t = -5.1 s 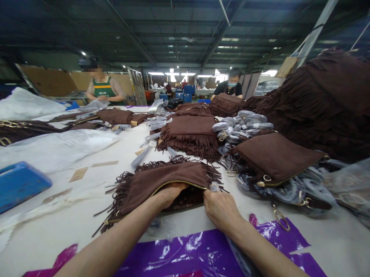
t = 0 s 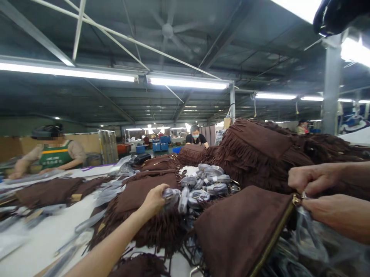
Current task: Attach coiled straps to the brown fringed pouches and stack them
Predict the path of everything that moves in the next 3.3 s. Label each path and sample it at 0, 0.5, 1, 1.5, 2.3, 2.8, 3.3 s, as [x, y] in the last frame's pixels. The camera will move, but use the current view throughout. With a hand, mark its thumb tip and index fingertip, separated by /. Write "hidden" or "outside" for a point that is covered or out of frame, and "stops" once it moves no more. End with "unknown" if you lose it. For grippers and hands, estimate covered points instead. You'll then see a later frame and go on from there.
brown fringed pouch: [139, 269] outside outside outside outside outside outside
plastic-wrapped coiled strap with gold clasp: [171, 196] outside outside outside outside outside outside

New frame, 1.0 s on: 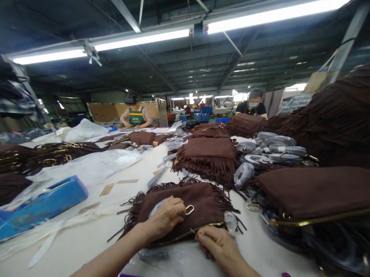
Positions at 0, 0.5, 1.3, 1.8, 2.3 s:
left hand: [181, 218]/[183, 220] [180, 211]/[182, 216] [178, 223]/[183, 225] [171, 221]/[176, 221] [162, 224]/[174, 220]
right hand: [199, 236]/[200, 248] [200, 234]/[199, 246] [189, 225]/[187, 234] [187, 229]/[184, 239] [185, 229]/[184, 240]

